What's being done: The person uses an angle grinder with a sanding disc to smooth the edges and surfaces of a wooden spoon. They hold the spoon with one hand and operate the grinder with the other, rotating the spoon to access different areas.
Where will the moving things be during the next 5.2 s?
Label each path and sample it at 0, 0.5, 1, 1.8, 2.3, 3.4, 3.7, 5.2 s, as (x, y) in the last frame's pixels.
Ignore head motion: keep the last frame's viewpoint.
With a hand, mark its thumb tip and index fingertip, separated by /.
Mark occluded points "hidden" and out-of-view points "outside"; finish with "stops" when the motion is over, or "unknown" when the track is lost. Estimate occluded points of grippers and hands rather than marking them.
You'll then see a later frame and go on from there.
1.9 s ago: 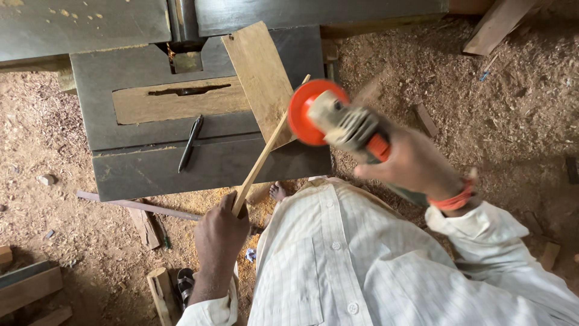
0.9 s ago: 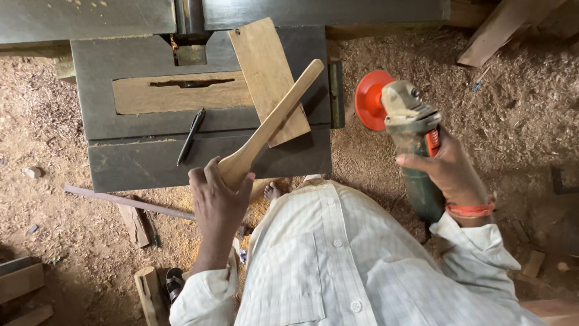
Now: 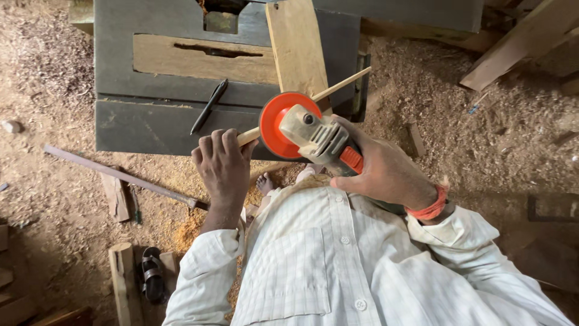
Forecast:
wooden spoon: (255, 133) (284, 122) (289, 119) (288, 101) (314, 114) (364, 84) (360, 70) (467, 20)
angle grinder with orange sanding disc: (330, 149) (395, 124) (424, 130) (460, 151) (464, 201) (478, 278) (485, 275) (569, 142)
rectangular wooden board: (298, 54) (298, 54) (298, 54) (298, 54) (298, 54) (337, 54) (328, 49) (501, 15)
left hand: (258, 142)/(234, 136) (258, 143)/(236, 139) (253, 141)/(235, 140) (271, 162)/(239, 130) (305, 164)/(298, 166) (364, 70)/(313, 73) (353, 55)/(311, 56) (449, 39)/outside
right hand: (334, 186)/(336, 115) (383, 156)/(395, 104) (409, 159)/(421, 123) (444, 168)/(454, 136) (455, 219)/(453, 185) (475, 292)/(468, 260) (477, 281)/(469, 254) (578, 148)/(548, 133)

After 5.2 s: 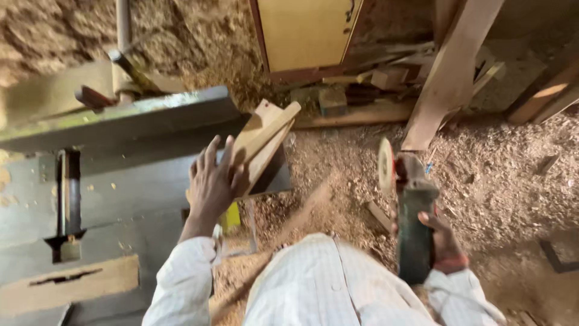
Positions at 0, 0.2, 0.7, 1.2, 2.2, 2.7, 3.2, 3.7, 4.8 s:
wooden spoon: (251, 147) (257, 151) (269, 151) (271, 139) (272, 135) (279, 132) (284, 141) (275, 153) (263, 158)
angle grinder with orange sanding disc: (414, 206) (404, 199) (379, 211) (364, 209) (361, 201) (356, 191) (352, 190) (378, 203) (288, 207)
rectangular wooden board: (258, 143) (256, 146) (273, 150) (284, 141) stops
left hand: (243, 167)/(227, 138) (261, 159)/(244, 136) (267, 159)/(273, 138) (266, 147)/(275, 132) (269, 144)/(275, 129) (275, 140)/(278, 124) (282, 150)/(279, 131) (247, 151)/(236, 128) (229, 209)/(222, 173)
right hand: (418, 216)/(399, 198) (410, 204)/(387, 196) (384, 216)/(365, 206) (365, 214)/(347, 203) (362, 202)/(345, 191) (357, 188)/(344, 179) (353, 187)/(340, 178) (379, 201)/(371, 184) (280, 236)/(292, 195)

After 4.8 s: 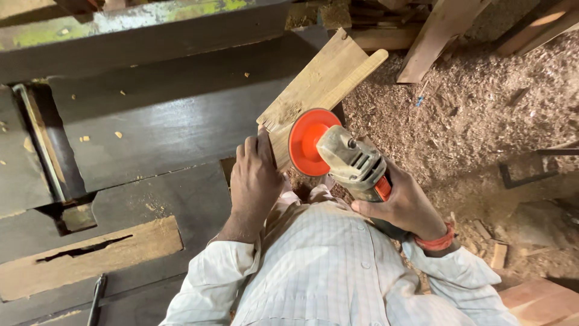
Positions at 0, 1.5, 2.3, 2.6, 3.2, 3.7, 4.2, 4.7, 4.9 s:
wooden spoon: (312, 110) (313, 126) (309, 115) (309, 115) (318, 116) (319, 113) (307, 100) (309, 100) (328, 87)
angle grinder with orange sanding disc: (357, 172) (414, 135) (379, 165) (360, 166) (406, 134) (448, 108) (432, 171) (372, 157) (353, 150)
left hand: (273, 172)/(262, 130) (271, 174)/(267, 129) (268, 167)/(269, 133) (268, 171)/(268, 135) (269, 174)/(269, 137) (270, 169)/(269, 138) (278, 136)/(246, 103) (279, 134)/(266, 125) (275, 137)/(267, 128)
right hand: (355, 206)/(358, 157) (398, 159)/(410, 130) (376, 201)/(380, 153) (362, 201)/(372, 138) (395, 165)/(404, 130) (425, 132)/(441, 103) (418, 189)/(429, 161) (368, 196)/(369, 150) (348, 191)/(349, 137)

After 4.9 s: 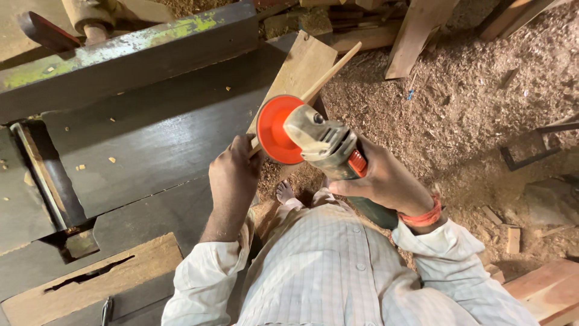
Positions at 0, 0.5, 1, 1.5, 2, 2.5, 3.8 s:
wooden spoon: (303, 98) (278, 126) (290, 113) (285, 114) (294, 100) (289, 114) (291, 104)
angle grinder with orange sanding disc: (331, 152) (348, 142) (363, 142) (373, 148) (325, 158) (367, 124) (326, 161)
left hand: (261, 151)/(252, 143) (265, 149)/(252, 145) (264, 152)/(249, 143) (253, 152)/(240, 150) (251, 153)/(242, 148) (255, 156)/(243, 152) (270, 169)/(251, 167)
right hand: (332, 191)/(327, 141) (340, 175)/(343, 126) (354, 175)/(354, 129) (364, 183)/(364, 144) (331, 194)/(329, 131) (360, 156)/(365, 105) (335, 196)/(331, 132)

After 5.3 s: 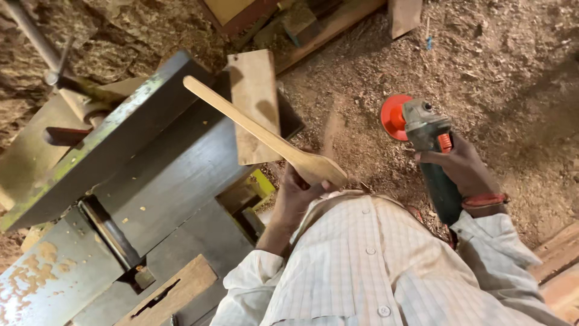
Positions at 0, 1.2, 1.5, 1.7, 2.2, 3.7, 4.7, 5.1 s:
wooden spoon: (270, 139) (222, 140) (230, 154) (245, 155) (245, 157) (261, 148) stops
angle grinder with orange sanding disc: (431, 143) (450, 163) (434, 164) (425, 170) (425, 173) (393, 192) (283, 159) (314, 180)
left hand: (325, 184)/(312, 158) (205, 188)/(185, 183) (237, 206)/(228, 206) (267, 202)/(269, 208) (261, 206)/(272, 209) (195, 105)/(200, 108) (212, 115)/(215, 105) (213, 117)/(216, 107)
right hand: (415, 154)/(419, 135) (441, 179)/(440, 160) (428, 179)/(423, 165) (420, 184)/(414, 169) (419, 188)/(413, 174) (389, 210)/(383, 184) (284, 188)/(282, 155) (312, 210)/(316, 179)

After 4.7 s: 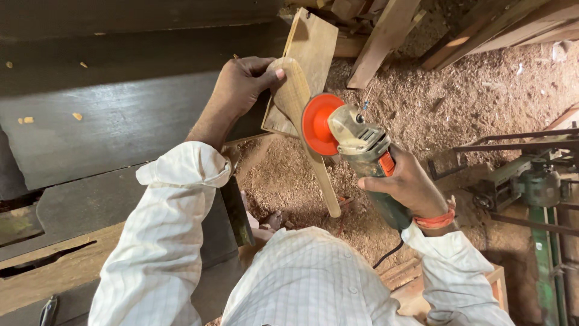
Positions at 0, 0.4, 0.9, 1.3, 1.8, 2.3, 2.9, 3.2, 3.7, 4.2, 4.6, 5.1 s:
wooden spoon: (303, 131) (310, 135) (315, 139) (305, 118) (317, 136) (325, 133) (294, 100) (293, 100) (317, 119) (336, 128) (334, 130) (299, 96)
angle grinder with orange sanding disc: (366, 156) (374, 185) (387, 170) (363, 165) (375, 203) (430, 237) (355, 159) (349, 158) (372, 178) (409, 228) (430, 225) (357, 159)
left hand: (282, 73)/(280, 63) (284, 75)/(282, 65) (290, 77)/(284, 67) (290, 78)/(284, 69) (287, 79)/(283, 68) (290, 74)/(280, 54) (288, 75)/(287, 65) (288, 76)/(289, 72) (289, 76)/(288, 63) (289, 76)/(290, 62) (287, 77)/(288, 59) (285, 76)/(285, 59)
right hand: (360, 184)/(359, 151) (369, 213)/(369, 184) (377, 199)/(378, 179) (354, 193)/(353, 163) (370, 229)/(370, 199) (416, 257)/(421, 234) (348, 192)/(354, 155) (342, 188)/(350, 154) (362, 206)/(372, 176) (396, 251)/(404, 232) (413, 248)/(420, 219) (352, 188)/(355, 153)

